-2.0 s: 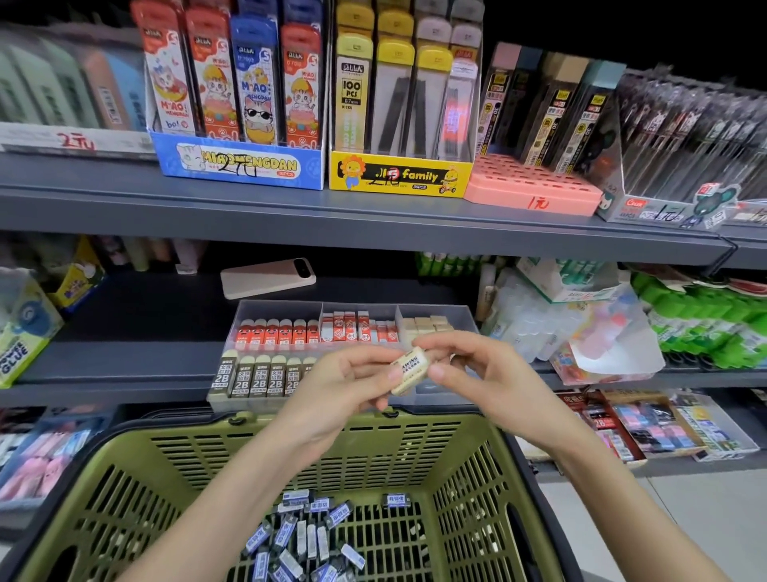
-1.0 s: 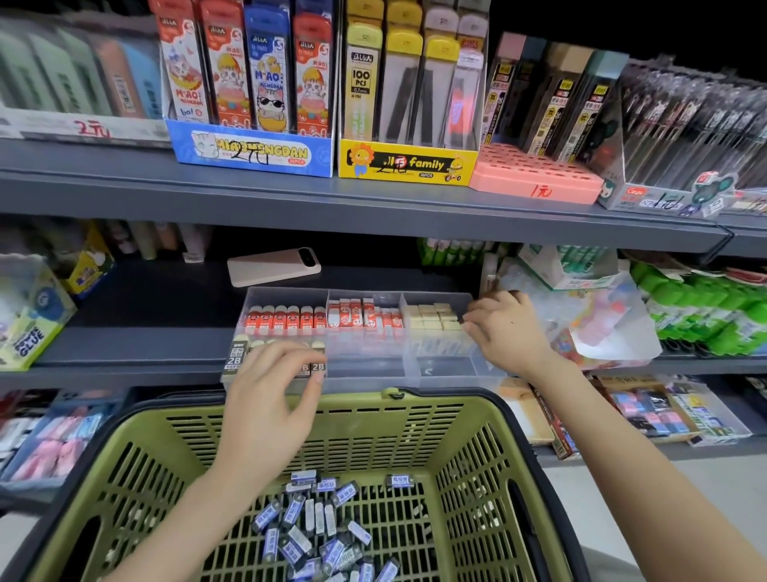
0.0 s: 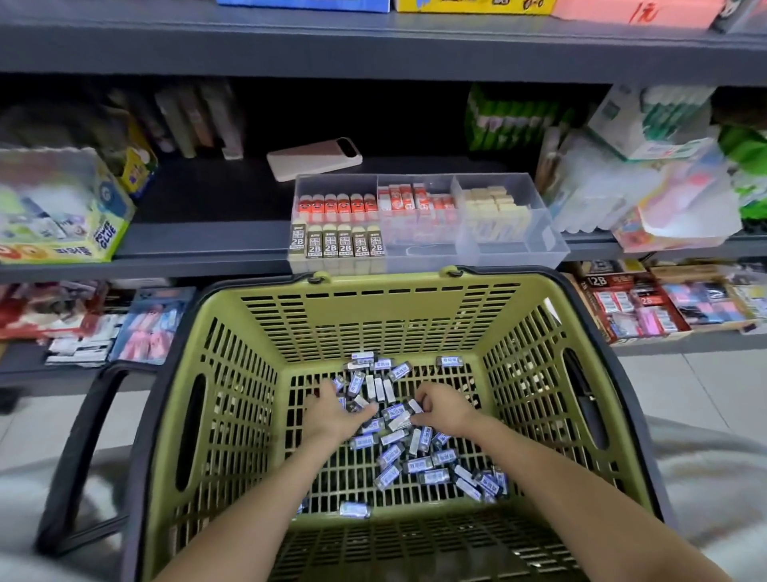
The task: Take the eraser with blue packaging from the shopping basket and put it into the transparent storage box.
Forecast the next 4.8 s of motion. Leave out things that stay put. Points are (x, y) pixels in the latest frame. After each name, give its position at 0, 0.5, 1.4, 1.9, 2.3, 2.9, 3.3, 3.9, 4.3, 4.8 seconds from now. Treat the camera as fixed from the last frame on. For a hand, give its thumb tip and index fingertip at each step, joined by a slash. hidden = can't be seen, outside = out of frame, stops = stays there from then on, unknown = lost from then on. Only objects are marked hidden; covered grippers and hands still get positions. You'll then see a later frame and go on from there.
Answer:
blue-labelled black eraser: hidden hidden hidden hidden (390, 378) (384, 283) hidden hidden hidden hidden
blue-labelled black eraser: hidden hidden hidden hidden hidden (373, 313) (336, 266) (335, 251) (336, 236) (348, 252)
blue-labelled black eraser: hidden hidden hidden hidden hidden (342, 344) (311, 299) (312, 286) (314, 269) (325, 288)
left hand: (376, 403)/(337, 389) (357, 417)/(348, 394) (374, 379)/(369, 369) (330, 339)/(327, 341) (354, 353)/(345, 349) (377, 311)/(374, 313) (336, 265)/(342, 270) (338, 250)/(342, 257) (333, 234)/(341, 237) (351, 254)/(350, 258)
right hand: (410, 418)/(419, 403) (403, 418)/(395, 401) (370, 399)/(367, 385) (397, 453)/(391, 404) (382, 398)/(383, 381) (387, 298)/(374, 277) (396, 241)/(418, 241) (388, 234)/(391, 262) (395, 232)/(389, 254) (387, 207)/(394, 230)

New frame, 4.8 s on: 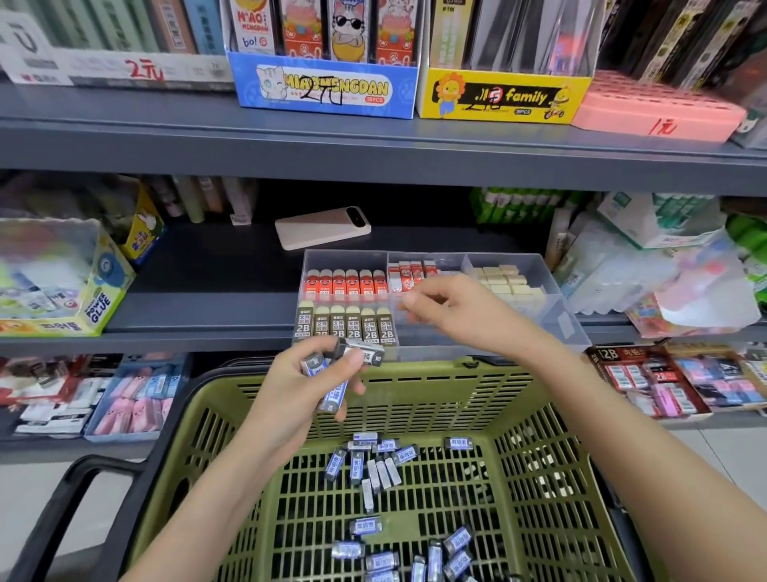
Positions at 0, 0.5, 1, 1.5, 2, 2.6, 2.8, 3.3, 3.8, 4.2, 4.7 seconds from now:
blue-labelled black eraser: (361, 353) (405, 306) hidden hidden hidden hidden hidden hidden hidden hidden hidden
blue-labelled black eraser: (333, 395) (335, 393) (338, 391) (331, 382) (431, 304) (414, 334) stops
blue-labelled black eraser: hidden hidden hidden hidden (333, 381) (355, 360) (359, 359) (353, 361) (423, 314) (411, 321) (408, 323)
blue-labelled black eraser: hidden hidden hidden hidden hidden (330, 399) (321, 402) (316, 400) (312, 398) (313, 401) (315, 385)
left hand: (364, 358)/(362, 359) (363, 354)/(369, 345) (341, 341)/(365, 363) (319, 334)/(349, 339) (349, 343)/(358, 343) (355, 363)/(373, 332) (351, 362)/(367, 336) (348, 354)/(369, 359) (341, 368)/(351, 350) (340, 360)/(353, 349) (344, 362)/(350, 360)
right hand: (400, 295)/(407, 316) (406, 312)/(406, 308) (413, 335)/(409, 343) (329, 385)/(325, 348) (430, 300)/(425, 286) (420, 319)/(408, 320) (417, 320)/(409, 327) (357, 352)/(346, 341) (428, 313)/(430, 307) (419, 311)/(425, 324) (418, 304)/(416, 320)

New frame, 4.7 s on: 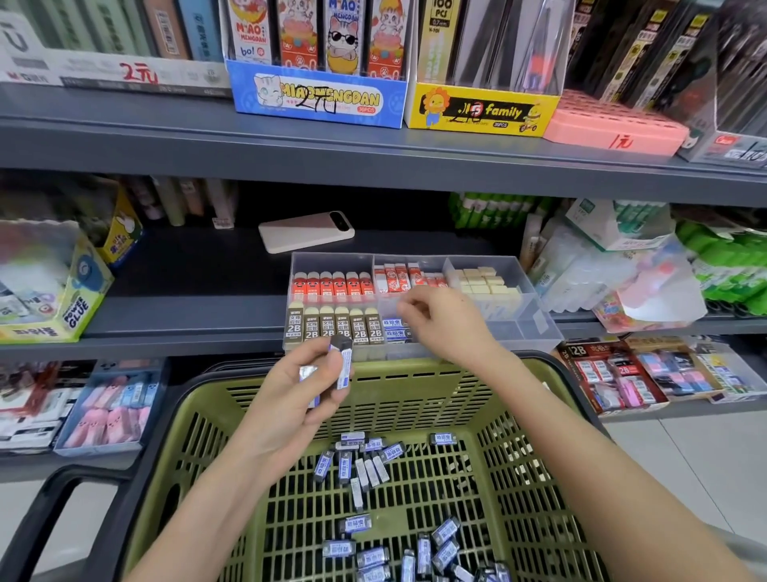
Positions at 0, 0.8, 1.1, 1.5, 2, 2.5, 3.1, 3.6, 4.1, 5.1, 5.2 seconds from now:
blue-labelled black eraser: (309, 382) (340, 390) (339, 392) (349, 397) (359, 377) (414, 328) (448, 295) (439, 334) hidden hidden hidden
left hand: (338, 358)/(343, 358) (360, 387)/(373, 359) (354, 377)/(373, 359) (360, 380)/(379, 364) (354, 370)/(375, 345) (419, 338)/(400, 323) (423, 323)/(424, 333) (332, 356)/(340, 365) (342, 365)/(339, 378) (316, 362)/(320, 365) (326, 390)/(331, 391)
right hand: (405, 304)/(403, 319) (424, 334)/(422, 336) (421, 306)/(418, 319) (404, 324)/(394, 306) (428, 304)/(417, 328) (419, 336)/(420, 324) (446, 294)/(433, 264) (429, 325)/(421, 316) (431, 331)/(413, 330) (382, 464)/(377, 453) (380, 475)/(380, 442)

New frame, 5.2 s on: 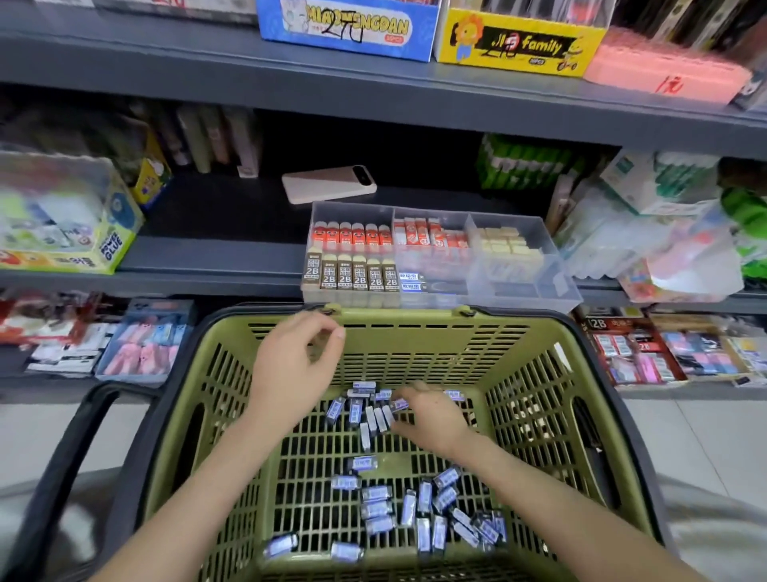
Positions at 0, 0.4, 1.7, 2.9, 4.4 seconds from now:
blue-labelled black eraser: hidden hidden hidden (472, 254) (445, 284)
blue-labelled black eraser: hidden hidden hidden (397, 242) (379, 234)
blue-labelled black eraser: hidden hidden hidden (374, 261) (361, 251)
left hand: (340, 331)/(346, 333) (359, 420)/(355, 410) (376, 414)/(381, 398) (394, 216)/(403, 232) (387, 209)/(384, 237)
right hand: (388, 420)/(390, 392) (383, 432)/(394, 402) (395, 402)/(402, 397) (475, 230)/(484, 255) (430, 290)/(434, 279)

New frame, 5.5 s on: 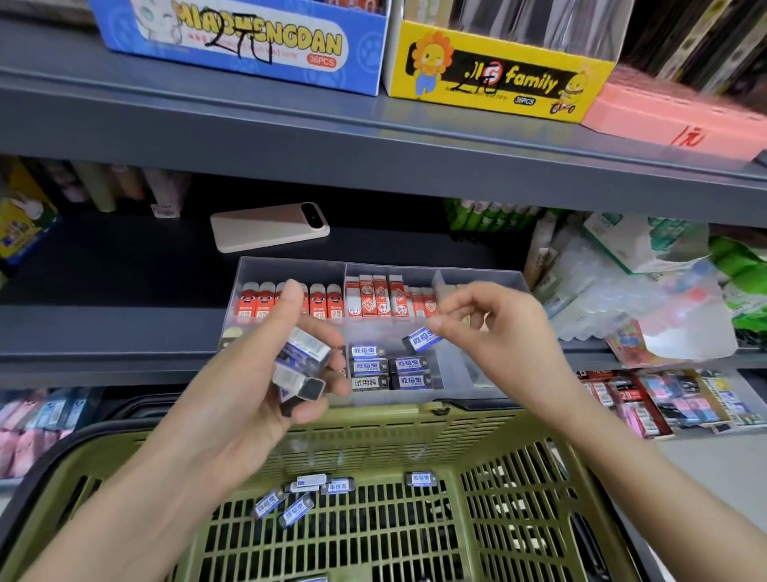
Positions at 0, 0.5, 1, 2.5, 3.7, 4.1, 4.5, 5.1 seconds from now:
blue-labelled black eraser: (422, 338) (403, 346) (403, 348) (404, 348) (404, 348) (404, 348) (404, 348) hidden
blue-labelled black eraser: (306, 349) (285, 353) (286, 357) hidden (459, 340) (435, 372) (439, 380) (439, 380)
blue-labelled black eraser: (297, 383) (281, 385) (286, 391) (297, 455) (374, 433) (305, 485) (307, 457) (319, 428)
left hand: (307, 288)/(348, 348) (287, 296)/(328, 352) (295, 298)/(327, 360) (306, 370)/(334, 426) (417, 364)/(409, 396) (351, 412)/(353, 441) (341, 377)/(352, 415) (329, 337)/(357, 384)
right hand: (425, 320)/(435, 314) (411, 325)/(424, 342) (409, 324)/(429, 339) (421, 338)/(443, 352) (452, 351)/(464, 315) (427, 364)/(430, 355) (424, 338)/(409, 335) (386, 354)/(374, 345)

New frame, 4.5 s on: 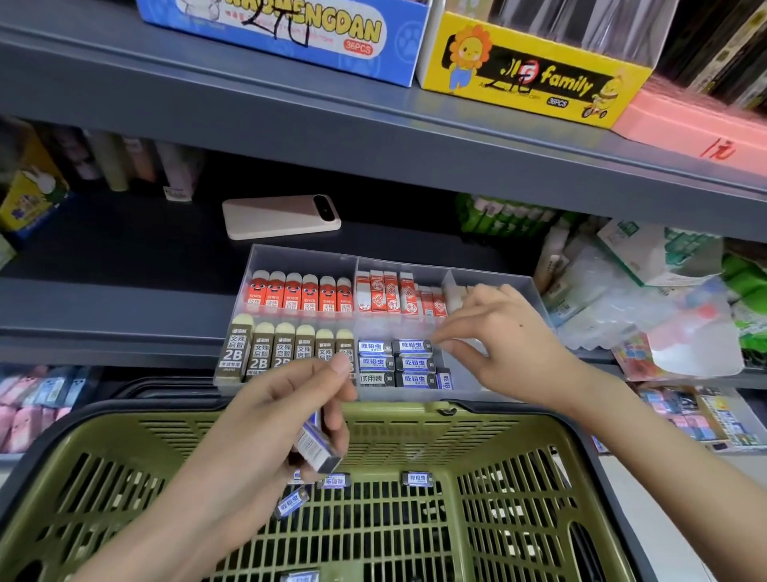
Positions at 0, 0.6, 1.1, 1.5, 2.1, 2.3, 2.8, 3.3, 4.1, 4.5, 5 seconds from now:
blue-labelled black eraser: (316, 449) (328, 421) (405, 340) (377, 363) (373, 366) (376, 364) hidden hidden hidden hidden hidden
blue-labelled black eraser: hidden (316, 391) (319, 401) (282, 365) (274, 366) (290, 370) (299, 376) (344, 335) (376, 353) (375, 346) (375, 346)
left hand: (355, 371)/(362, 410) (343, 330)/(368, 379) (354, 388)/(355, 361) (297, 382)/(296, 338) (285, 378)/(281, 337) (294, 394)/(304, 336) (298, 388)/(302, 376) (307, 381)/(318, 389) (310, 391)/(309, 362) (275, 398)/(275, 381) (293, 516)/(271, 469)
right hand: (433, 338)/(417, 333) (399, 350)/(386, 341) (410, 331)/(410, 334) (380, 351)/(383, 367) (376, 366)/(413, 386) (379, 345)/(404, 371) (303, 415)/(296, 375) (335, 340)/(308, 325) (378, 361)/(371, 364) (420, 445)/(411, 449) (417, 497)/(422, 475)

